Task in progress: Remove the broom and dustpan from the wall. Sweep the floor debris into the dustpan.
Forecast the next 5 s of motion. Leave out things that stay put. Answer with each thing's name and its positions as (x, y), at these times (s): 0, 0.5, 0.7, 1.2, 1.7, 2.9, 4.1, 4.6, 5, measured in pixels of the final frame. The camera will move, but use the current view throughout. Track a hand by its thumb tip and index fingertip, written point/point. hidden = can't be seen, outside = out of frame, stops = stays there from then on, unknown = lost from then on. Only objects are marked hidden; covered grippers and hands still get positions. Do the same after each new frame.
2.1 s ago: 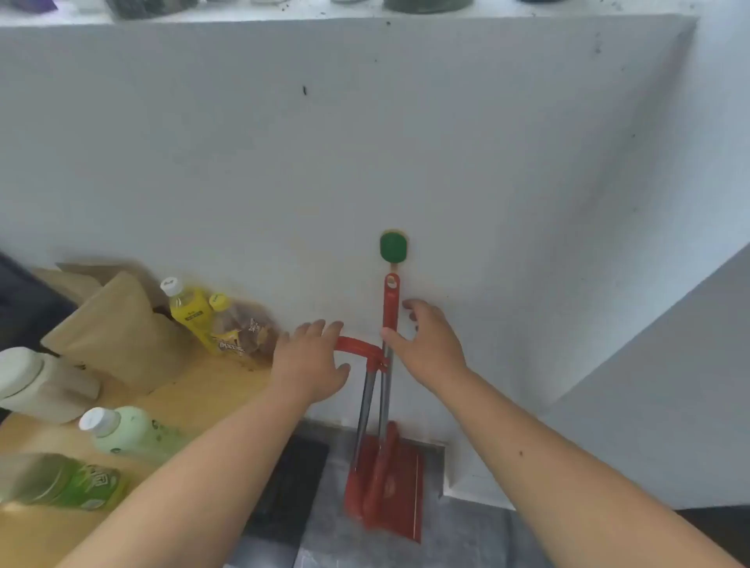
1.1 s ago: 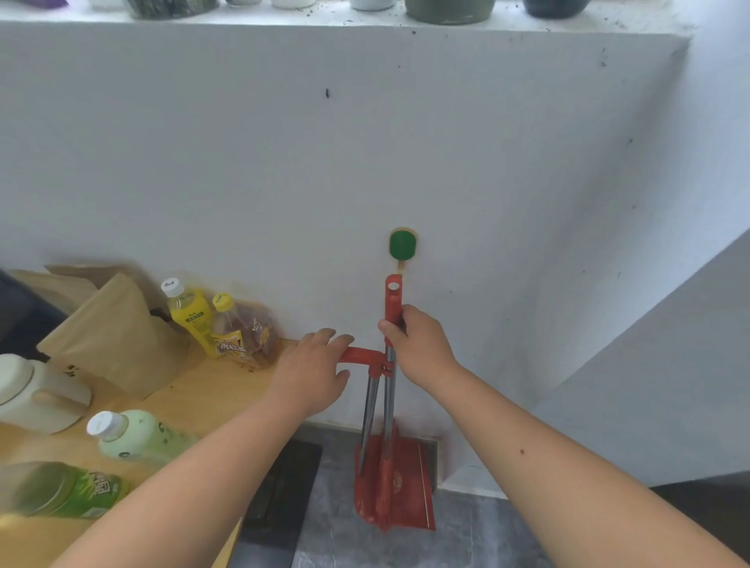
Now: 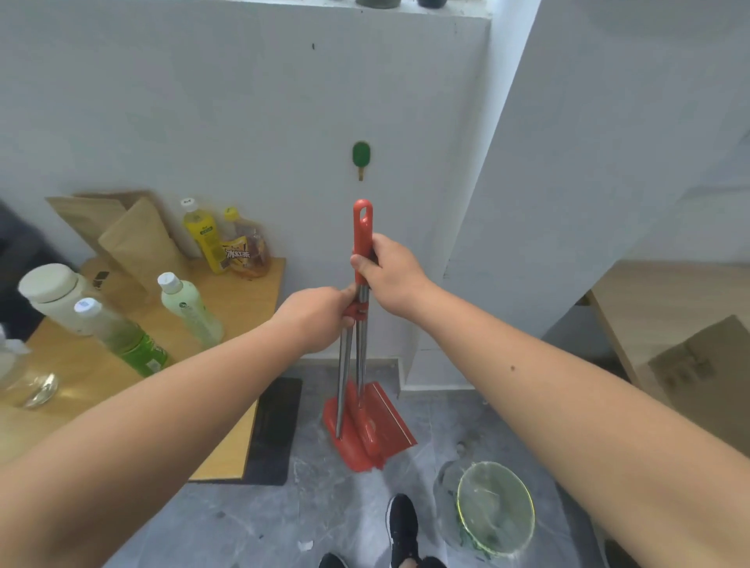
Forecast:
red broom: (362, 345) (407, 433) (440, 490) outside outside outside outside outside outside
red long-handled dustpan: (366, 424) (417, 552) outside outside outside outside outside outside outside
left hand: (351, 315)/(356, 292) (368, 417)/(391, 364) (385, 489)/(393, 421) outside outside outside outside unknown
right hand: (354, 256)/(356, 258) (400, 353)/(398, 349) (431, 421)/(429, 414) outside outside outside outside outside outside

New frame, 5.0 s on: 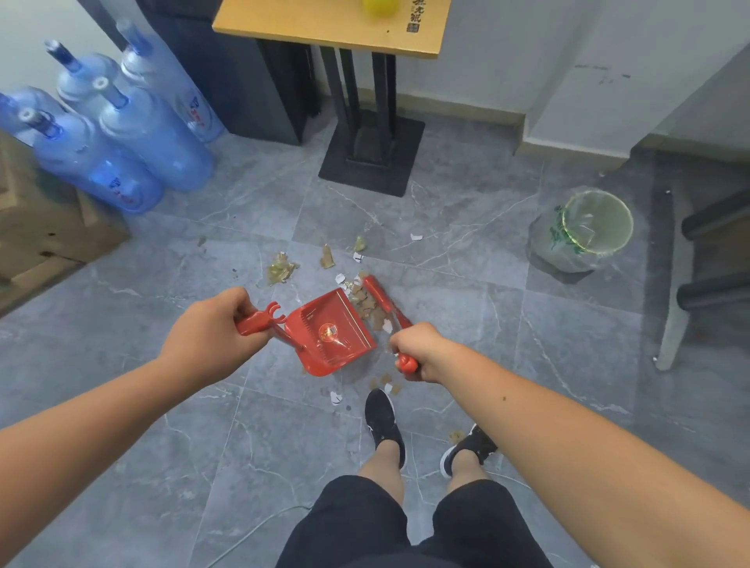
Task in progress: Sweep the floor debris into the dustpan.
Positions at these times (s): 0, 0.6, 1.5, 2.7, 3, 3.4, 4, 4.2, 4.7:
red broom: (393, 319) (579, 348) outside (602, 539) (589, 564) outside outside outside (403, 561)
red long-handled dustpan: (326, 333) (516, 328) outside (508, 472) (543, 526) outside outside outside outside
paper and cardboard scraps: (361, 300) (355, 342) stops
left hand: (274, 329)/(249, 326) (462, 311)/(446, 299) (712, 402)/(713, 382) (465, 411)/(455, 398) (477, 454)/(466, 441) (467, 547)/(450, 545) (308, 563)/outside (261, 560)/outside (153, 559)/(113, 564)
right hand: (400, 354)/(397, 343) (573, 391)/(570, 380) (748, 556)/outside outside outside outside outside outside outside

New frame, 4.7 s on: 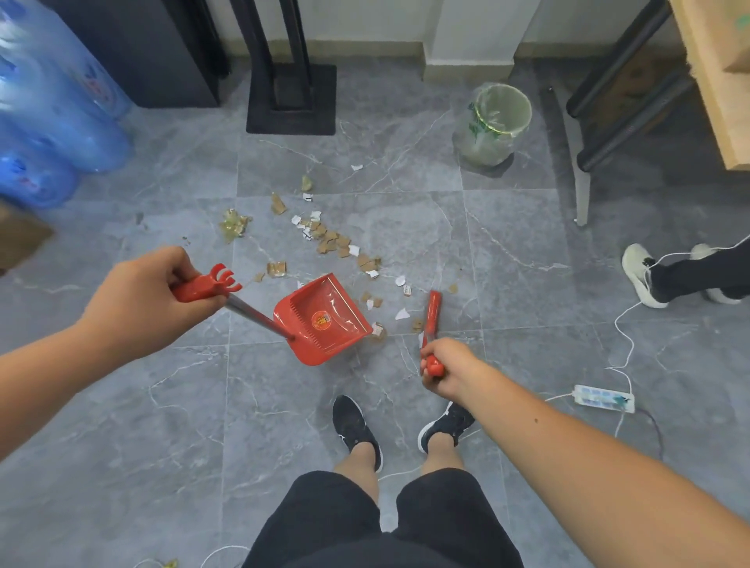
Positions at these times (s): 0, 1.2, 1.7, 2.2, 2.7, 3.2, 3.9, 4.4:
red broom: (430, 328) (361, 242) (418, 157) (462, 120) (431, 57) (381, 27) (333, 48) (305, 123)
red long-handled dustpan: (320, 320) (208, 268) (303, 164) (359, 102) (341, 49) (300, 14) (288, 32) (285, 130)
paper and cardboard scraps: (332, 244) (332, 244) (332, 244) (332, 244) (332, 244) (332, 244) (332, 244) (319, 192)
left hand: (226, 302)/(194, 294) (99, 283)/(48, 279) (207, 159)/(174, 141) (254, 83)/(223, 62) (245, 37)/(216, 13) (210, 15)/outside (228, 65)/(203, 30) (238, 192)/(206, 174)
right hand: (424, 362)/(424, 349) (412, 263)/(412, 255) (462, 151)/(463, 150) (505, 108)/(504, 106) (462, 62)/(462, 57) (403, 42)/(402, 31) (347, 76)/(342, 65) (341, 144)/(334, 139)

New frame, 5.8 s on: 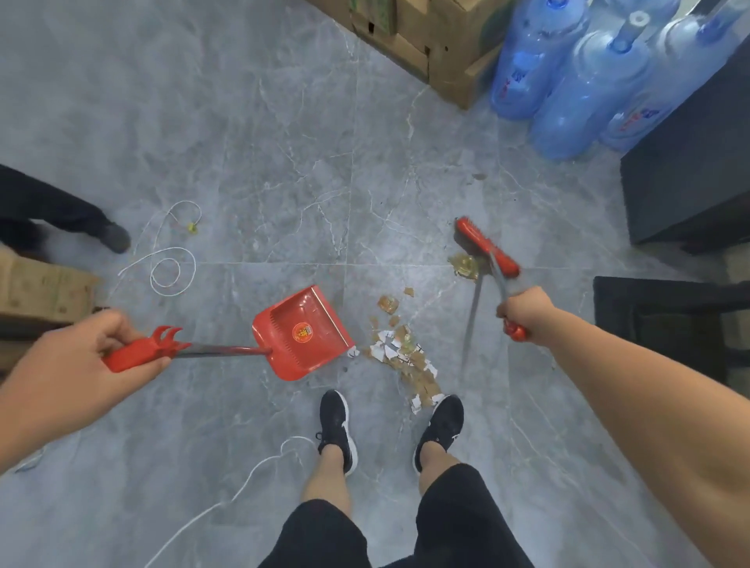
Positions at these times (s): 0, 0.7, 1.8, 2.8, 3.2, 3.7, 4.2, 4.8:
red broom: (498, 275) (369, 361) (238, 449) (422, 564) outside outside outside outside
red long-handled dustpan: (300, 334) (224, 455) outside outside outside (353, 552) (344, 521) (361, 497)
paper and cardboard scraps: (404, 355) (377, 377) (459, 444) stops
left hand: (174, 370)/(138, 353) (93, 504)/(48, 502) outside outside outside (279, 522)/(261, 513) (304, 475)/(289, 469) (321, 456)/(308, 443)
right hand: (504, 320)/(509, 312) (389, 413)/(392, 402) (272, 490)/(276, 484) outside outside outside outside outside

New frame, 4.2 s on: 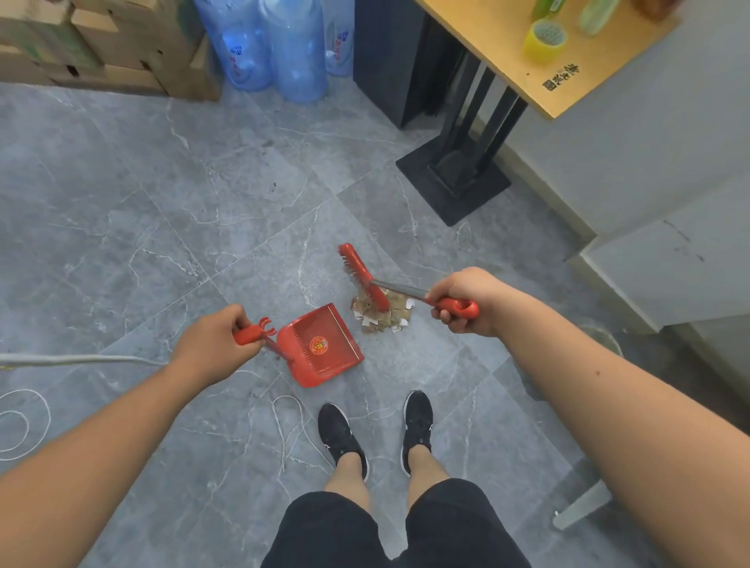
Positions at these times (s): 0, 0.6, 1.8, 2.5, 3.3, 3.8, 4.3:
red broom: (396, 288) (432, 294) (356, 324) (339, 336) (354, 304) (352, 311) (392, 337)
red long-handled dustpan: (316, 345) (318, 326) (305, 325) (305, 331) (300, 351) (301, 359) (317, 362)
paper and cardboard scraps: (383, 312) (383, 312) (345, 316) (315, 333) (316, 346) (309, 360) (314, 362)
left hand: (263, 344)/(243, 338) (267, 324)/(247, 318) (268, 314)/(255, 313) (268, 322)/(253, 326) (241, 359)/(219, 375) (229, 384)/(210, 403) (237, 377)/(218, 398)
right hand: (431, 305)/(435, 301) (444, 331)/(445, 322) (368, 371)/(365, 367) (361, 370)/(361, 370) (383, 345)/(379, 339) (400, 343)/(396, 345) (443, 361)/(440, 360)

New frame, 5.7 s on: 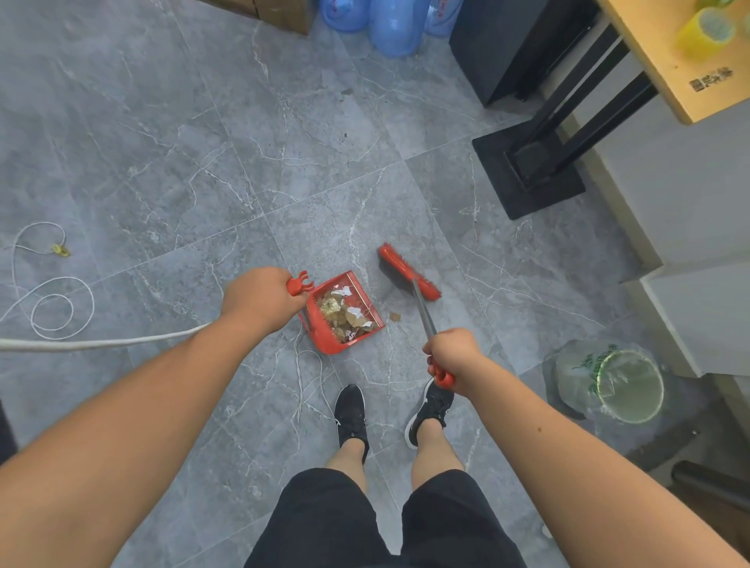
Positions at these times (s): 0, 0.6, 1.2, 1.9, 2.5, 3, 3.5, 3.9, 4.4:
red broom: (422, 307) (377, 339) (397, 335) (393, 346) (371, 332) (377, 338) (359, 342) (344, 327) (376, 315)
red long-handled dustpan: (340, 313) (333, 320) (331, 332) (308, 345) (305, 346) (302, 344) (283, 344) (278, 345) (284, 337)
paper and cardboard scraps: (343, 314) (338, 320) (333, 333) (313, 346) (309, 347) (305, 345) (287, 346) (285, 346) (291, 338)
left hand: (306, 288)/(284, 301) (303, 293)/(282, 305) (281, 309)/(256, 323) (260, 331)/(235, 344) (258, 326)/(234, 340) (240, 331)/(213, 345) (237, 328)/(209, 346) (229, 332)/(205, 347) (225, 322)/(198, 340)
right hand: (432, 356)/(428, 351) (397, 387)/(400, 385) (427, 378)/(427, 376) (405, 390)/(406, 388) (391, 385)/(389, 381) (396, 391)/(395, 387) (380, 385)/(380, 385) (380, 378)/(377, 368) (406, 360)/(404, 356)

